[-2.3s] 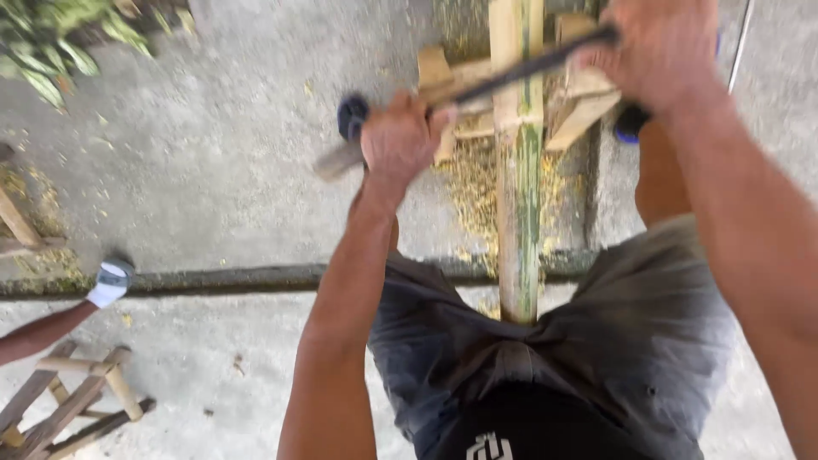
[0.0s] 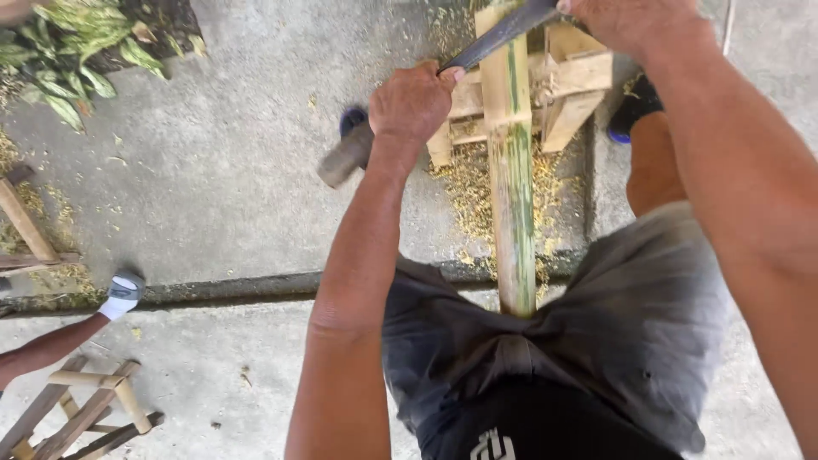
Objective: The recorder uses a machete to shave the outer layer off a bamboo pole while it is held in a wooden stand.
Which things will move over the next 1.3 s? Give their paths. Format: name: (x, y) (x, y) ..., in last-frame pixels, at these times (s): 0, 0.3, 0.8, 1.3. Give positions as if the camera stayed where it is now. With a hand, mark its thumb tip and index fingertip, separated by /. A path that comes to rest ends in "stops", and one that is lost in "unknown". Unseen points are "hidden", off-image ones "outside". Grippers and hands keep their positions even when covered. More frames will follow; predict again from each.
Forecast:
machete with dark blade: (491, 41) (476, 60) (484, 70) (484, 76)
partly shaved bamboo pole: (510, 156) (510, 156) (495, 170) (501, 165)
left hand: (460, 69)/(433, 94) (449, 103)/(433, 115) (451, 138)/(438, 154) (457, 131)/(442, 152)
right hand: (572, 18)/(592, 2) (607, 99)/(632, 60) (476, 268)/(510, 230) (476, 259)/(512, 227)

